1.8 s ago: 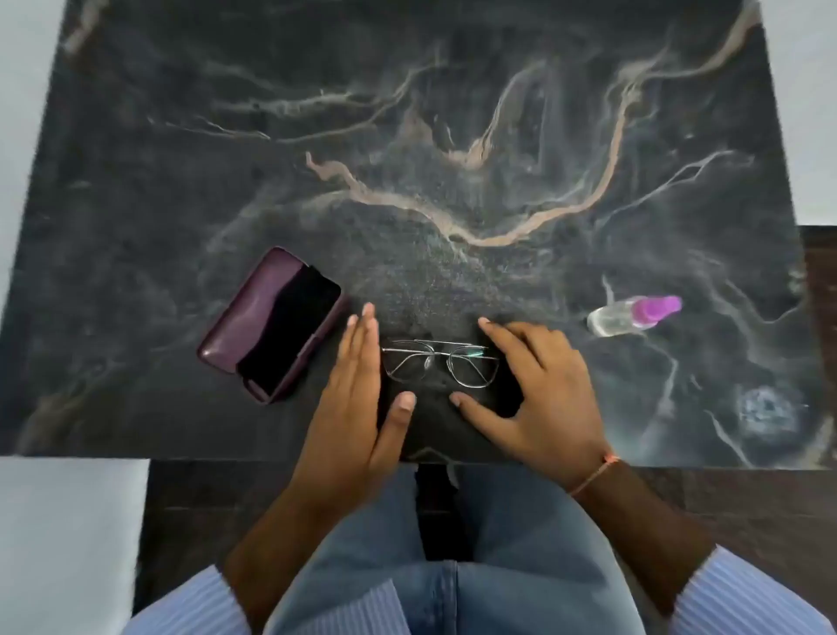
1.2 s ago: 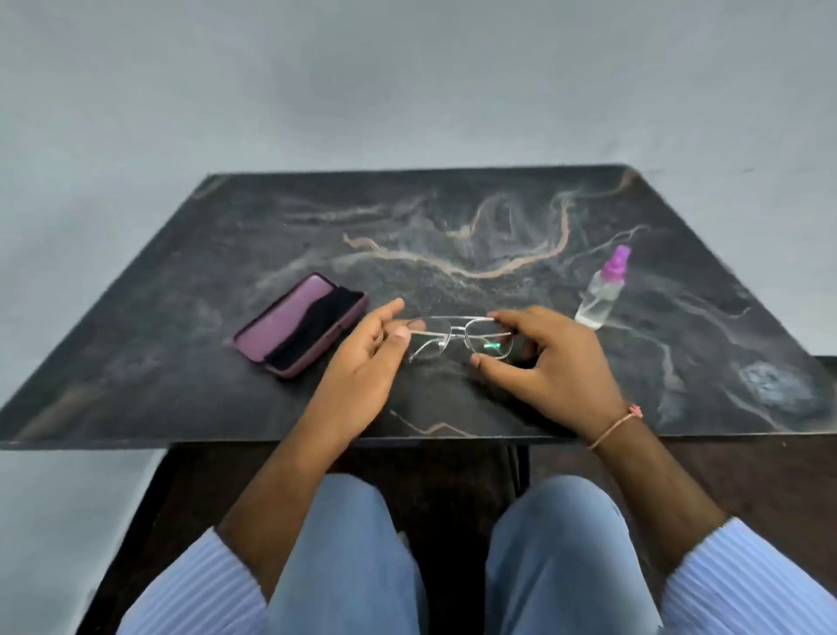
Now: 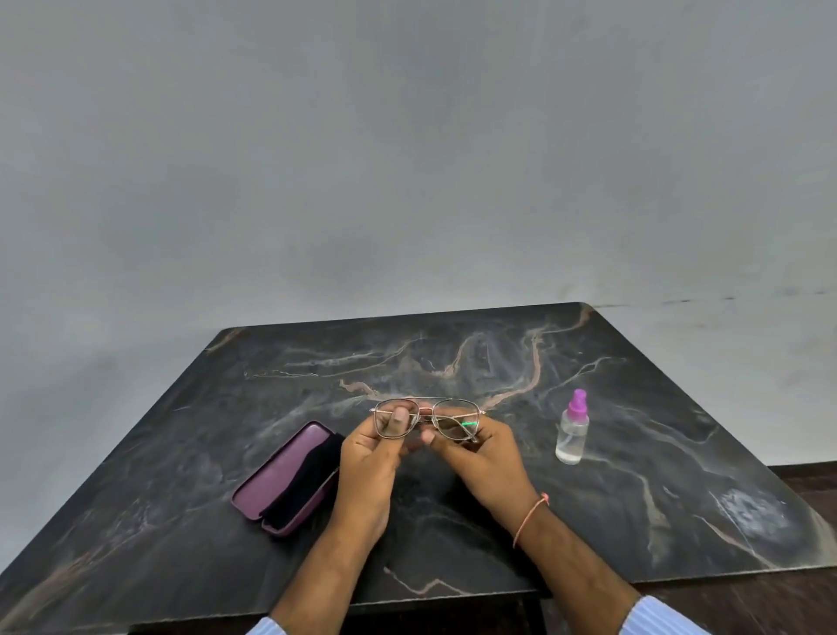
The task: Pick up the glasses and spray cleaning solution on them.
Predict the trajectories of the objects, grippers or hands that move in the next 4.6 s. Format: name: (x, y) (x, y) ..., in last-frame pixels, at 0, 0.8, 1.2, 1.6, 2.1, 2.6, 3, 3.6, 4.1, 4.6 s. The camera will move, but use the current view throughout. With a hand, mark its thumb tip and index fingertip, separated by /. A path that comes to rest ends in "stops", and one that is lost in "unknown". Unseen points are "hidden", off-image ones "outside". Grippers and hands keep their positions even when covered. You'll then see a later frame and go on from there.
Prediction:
metal-framed glasses: (426, 418) (414, 415) (409, 414) (404, 415) (411, 418) (417, 414) (429, 407) (430, 406) (434, 404) (424, 408)
left hand: (405, 412)/(419, 408) (392, 413)/(404, 404) (385, 417)/(393, 408) (379, 416)/(388, 408) (385, 416)/(394, 408) (386, 413)/(399, 403) (367, 404)/(382, 387) (364, 410)/(376, 379) (433, 425)/(431, 391) (431, 398)/(432, 381)
right hand: (429, 433)/(425, 413) (453, 419)/(453, 407) (467, 413)/(464, 406) (438, 444)/(453, 397) (434, 445)/(454, 392) (442, 440)/(464, 392) (451, 437)/(476, 390) (456, 436)/(480, 387) (458, 427)/(483, 381) (449, 430)/(469, 383)

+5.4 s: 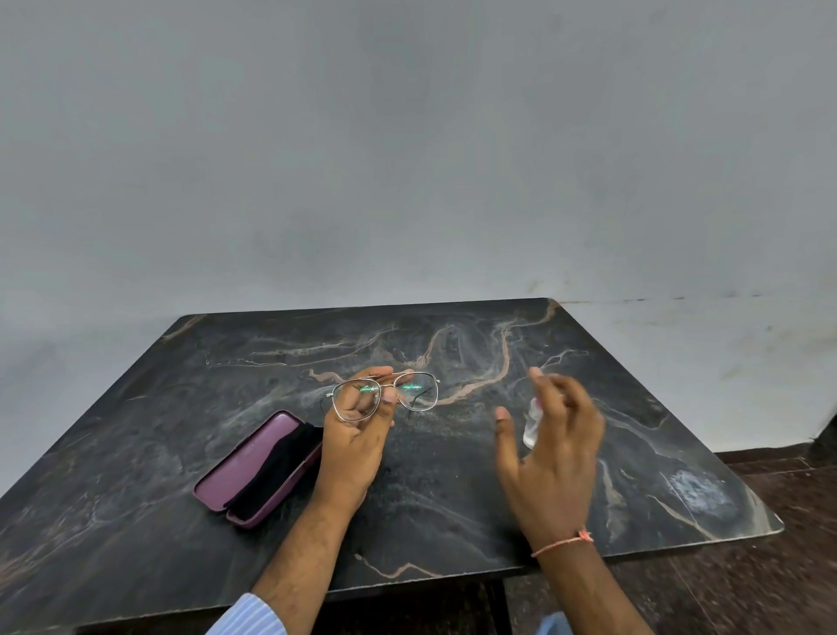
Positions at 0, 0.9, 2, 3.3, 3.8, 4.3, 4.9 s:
metal-framed glasses: (386, 393) (387, 397) (379, 401) (390, 400) (401, 393) (417, 423) (418, 427)
clear spray bottle with pink top: (532, 423) (463, 420) (394, 425) (509, 427) (551, 441) stops
left hand: (391, 390)/(391, 371) (393, 393)/(391, 375) (400, 401)/(395, 382) (397, 398)/(396, 379) (420, 391)/(422, 370) (410, 420)/(420, 397) (405, 421)/(407, 386)
right hand: (503, 412)/(536, 373) (453, 436)/(459, 382) (395, 441)/(385, 384) (485, 428)/(511, 382) (473, 431)/(524, 369) (420, 460)/(440, 393) (414, 455)/(431, 414)

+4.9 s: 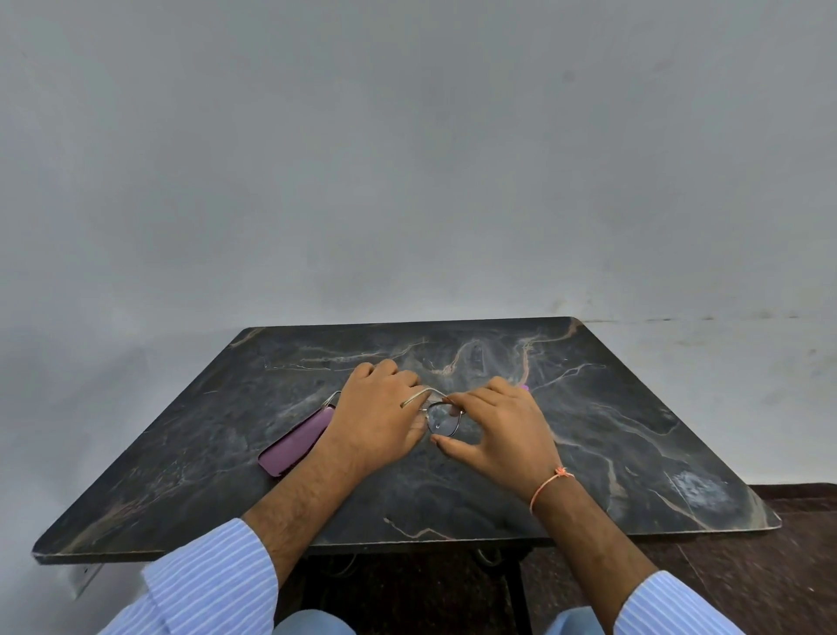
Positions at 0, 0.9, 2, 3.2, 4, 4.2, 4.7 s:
metal-framed glasses: (438, 414) (431, 397) (411, 381) (411, 385) (395, 389) (397, 388) (411, 385)
clear spray bottle with pink top: (526, 389) hidden (513, 404) (431, 387) (396, 390) (407, 391) (527, 408)
left hand: (428, 408)/(430, 381) (430, 402)/(432, 377) (414, 379)/(415, 366) (415, 382)/(415, 367) (420, 395)/(420, 387) (419, 387)/(422, 377) (412, 384)/(413, 369)
right hand: (434, 435)/(450, 404) (444, 418)/(457, 385) (500, 428)/(529, 381) (432, 410)/(431, 369) (396, 408)/(397, 372) (409, 416)/(405, 363) (514, 412)/(528, 401)

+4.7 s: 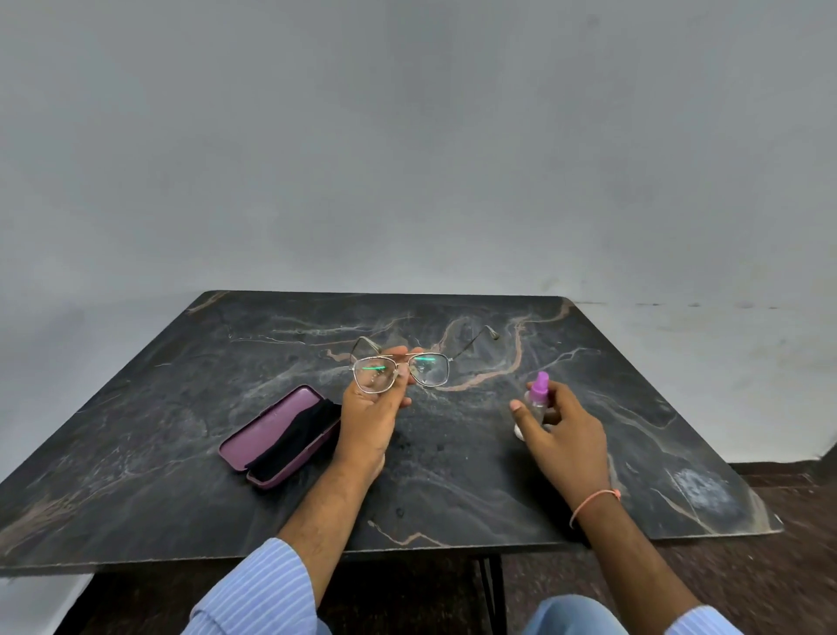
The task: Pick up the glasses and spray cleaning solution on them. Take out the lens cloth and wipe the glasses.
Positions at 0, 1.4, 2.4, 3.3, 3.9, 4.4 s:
metal-framed glasses: (402, 369) (418, 384) (430, 414) (426, 421) (432, 424) (432, 426)
left hand: (403, 368)/(405, 351) (425, 383)/(429, 359) (377, 410)/(391, 380) (372, 423)/(380, 400) (378, 438)/(385, 409) (332, 449)/(352, 416)
right hand: (515, 403)/(530, 390) (439, 410)/(450, 368) (446, 438)/(456, 394) (462, 445)/(460, 405) (484, 446)/(471, 408) (489, 446)/(475, 408)

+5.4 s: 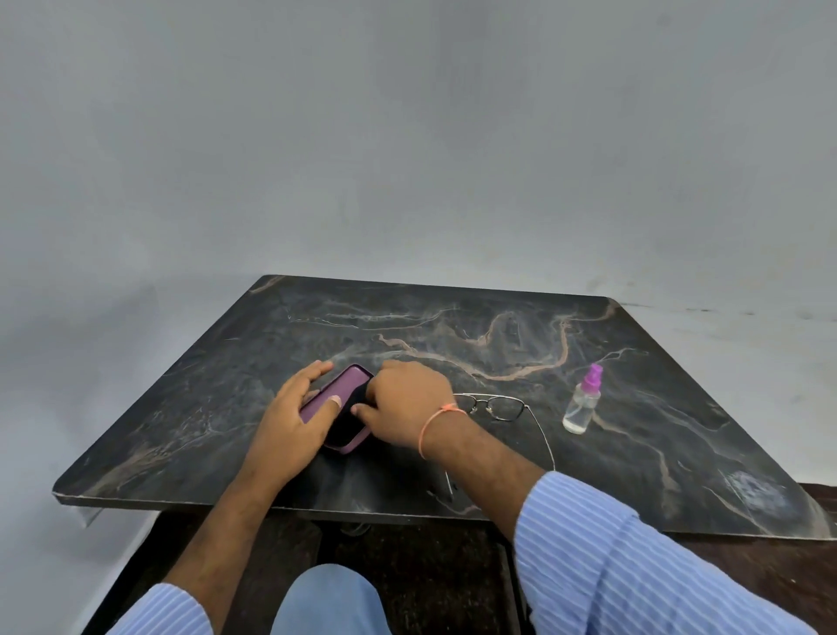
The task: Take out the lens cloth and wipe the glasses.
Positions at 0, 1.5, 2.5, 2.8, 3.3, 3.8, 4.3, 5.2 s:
metal-framed glasses: (489, 407) (489, 407) (489, 407) (489, 407) (495, 407) (488, 410) (489, 372) (490, 388)
black lens cloth: (348, 419) (551, 454) (664, 461) (707, 463) (790, 460) (744, 474) (611, 473) (577, 388)
left hand: (333, 399)/(333, 362) (468, 399)/(475, 413) (498, 407)/(498, 401) (449, 396)/(474, 372) (450, 417)/(453, 409) (457, 382)/(453, 378) (445, 340)/(445, 337) (478, 420)/(462, 359)
right hand: (354, 401)/(376, 399) (485, 418)/(484, 405) (512, 429)/(517, 420) (547, 429)/(557, 433) (638, 437)/(637, 440) (610, 465)/(618, 469) (527, 461)/(520, 457) (528, 390)/(511, 389)

